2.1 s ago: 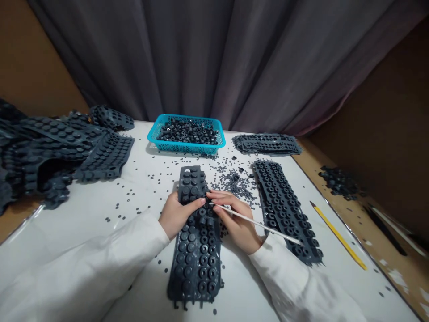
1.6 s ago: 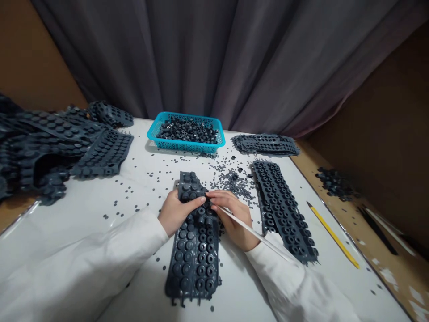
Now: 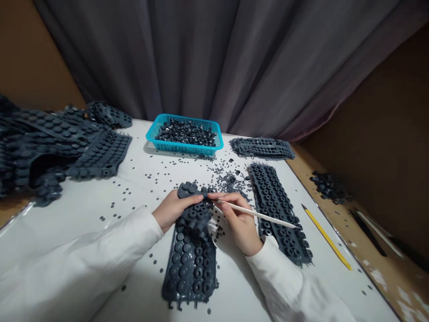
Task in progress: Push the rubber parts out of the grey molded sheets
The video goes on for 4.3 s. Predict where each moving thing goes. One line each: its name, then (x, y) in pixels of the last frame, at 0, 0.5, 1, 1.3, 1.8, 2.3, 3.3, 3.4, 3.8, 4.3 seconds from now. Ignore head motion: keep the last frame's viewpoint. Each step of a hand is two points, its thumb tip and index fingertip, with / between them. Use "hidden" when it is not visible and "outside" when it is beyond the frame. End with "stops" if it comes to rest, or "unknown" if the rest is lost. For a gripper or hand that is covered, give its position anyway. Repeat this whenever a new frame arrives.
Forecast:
thin white stick: (255, 214) (258, 227) (254, 238) (253, 227) (256, 213) (255, 226) (259, 232) (255, 228) (254, 235) (249, 239)
right hand: (222, 204)/(220, 203) (217, 210)/(213, 207) (216, 212)/(210, 209) (225, 200)/(221, 195) (220, 199)/(218, 198) (218, 207)/(215, 204) (221, 203)/(219, 199) (218, 206)/(216, 203) (217, 209)/(214, 207) (217, 206)/(210, 200)

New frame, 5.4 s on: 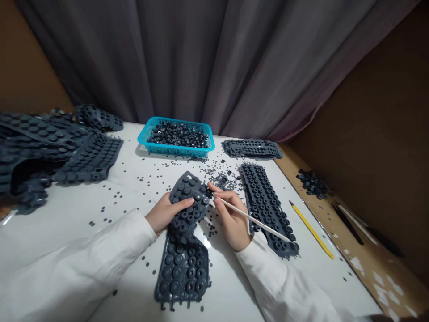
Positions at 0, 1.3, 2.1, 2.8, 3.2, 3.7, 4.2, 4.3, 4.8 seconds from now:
thin white stick: (251, 218) (243, 227) (240, 228) (243, 220) (242, 223) (238, 236) (241, 220) (245, 215) (251, 209)
left hand: (195, 198)/(195, 195) (196, 197)/(197, 193) (195, 197)/(196, 193) (195, 201)/(195, 191) (194, 201)/(195, 193) (194, 200)/(195, 195) (194, 201)/(195, 194) (194, 200)/(194, 194) (183, 182)/(185, 183)
right hand: (216, 199)/(215, 198) (207, 208)/(204, 206) (213, 200)/(208, 194) (209, 201)/(208, 200) (208, 203)/(205, 202) (209, 202)/(201, 197) (215, 195)/(210, 190) (218, 193)/(214, 188) (221, 189)/(219, 191)

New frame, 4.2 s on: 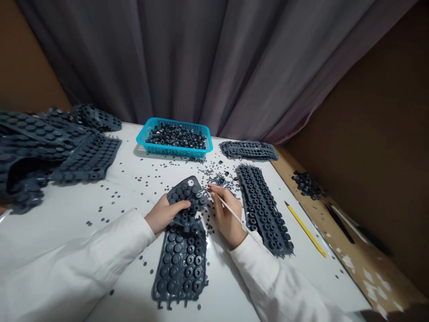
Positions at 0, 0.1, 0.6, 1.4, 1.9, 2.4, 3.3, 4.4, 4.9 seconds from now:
grey molded rubber sheet: (183, 232) (183, 232) (182, 225) (177, 217) stops
thin white stick: (238, 220) (242, 215) (247, 209) (231, 312) (230, 315) (225, 295) (226, 281) (217, 249) (220, 259)
left hand: (192, 201)/(193, 195) (192, 200)/(193, 195) (182, 182)/(183, 183) (167, 290)/(168, 286) (161, 316)/(177, 279) (159, 320)/(179, 280) stops
right hand: (213, 195)/(208, 190) (215, 193)/(212, 188) (219, 190)/(217, 191) (185, 294)/(181, 290) (182, 286)/(182, 284) (187, 264)/(184, 265) (188, 248)/(181, 248) (180, 246)/(176, 246) (190, 230)/(181, 231)

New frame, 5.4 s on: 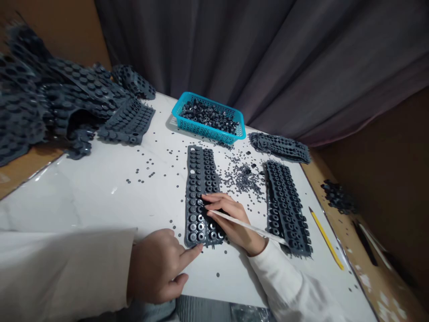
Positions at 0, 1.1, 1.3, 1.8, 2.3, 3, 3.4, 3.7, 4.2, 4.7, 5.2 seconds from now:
thin white stick: (247, 226) (240, 230) (242, 211) (239, 209) (240, 197) (237, 212) (235, 197) (234, 198) (234, 189) (232, 199) (236, 188)
left hand: (181, 271)/(204, 246) (177, 271)/(203, 246) (177, 271)/(203, 246) (177, 274)/(203, 246) (178, 275)/(202, 246) (178, 277)/(202, 246) stops
right hand: (210, 212)/(205, 211) (209, 202)/(202, 202) (216, 189)/(209, 187) (206, 195)/(203, 195) (209, 182)/(206, 182) (205, 187)/(202, 188) (205, 182)/(203, 181) (204, 184)/(201, 183) (207, 175)/(204, 173) (204, 181)/(200, 181) (208, 176)/(205, 176)

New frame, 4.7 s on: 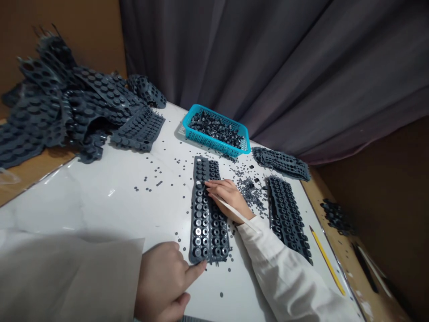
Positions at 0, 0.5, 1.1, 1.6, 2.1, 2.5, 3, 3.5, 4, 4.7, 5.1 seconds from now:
thin white stick: (237, 214) (242, 203) (236, 197) (241, 191) (236, 198) (238, 187) (235, 196) (236, 186) (233, 185) (233, 182) (229, 169)
right hand: (210, 194)/(206, 193) (214, 188)/(211, 188) (211, 190)/(209, 189) (215, 179)/(213, 177) (210, 180)/(208, 181) (213, 178)/(211, 178) (213, 177)/(210, 178) (211, 178)/(209, 178) (210, 172)/(207, 172) (209, 171)/(207, 171) (212, 163)/(209, 163)

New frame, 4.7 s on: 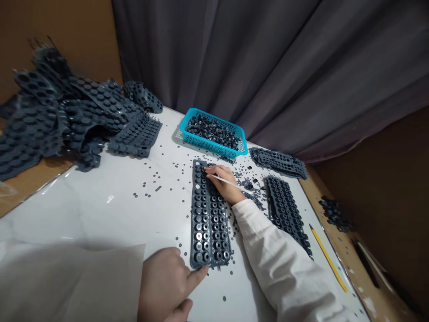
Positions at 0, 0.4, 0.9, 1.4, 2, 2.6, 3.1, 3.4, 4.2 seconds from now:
thin white stick: (232, 184) (227, 171) (228, 178) (226, 168) (227, 175) (224, 172) (220, 172) (223, 175) (224, 179)
right hand: (207, 174)/(205, 174) (210, 166)/(208, 166) (206, 170)/(204, 169) (209, 165)/(208, 165) (208, 162)/(205, 163) (205, 170)/(204, 169) (203, 170)/(202, 170) (203, 169)/(200, 169) (205, 175)/(202, 174)

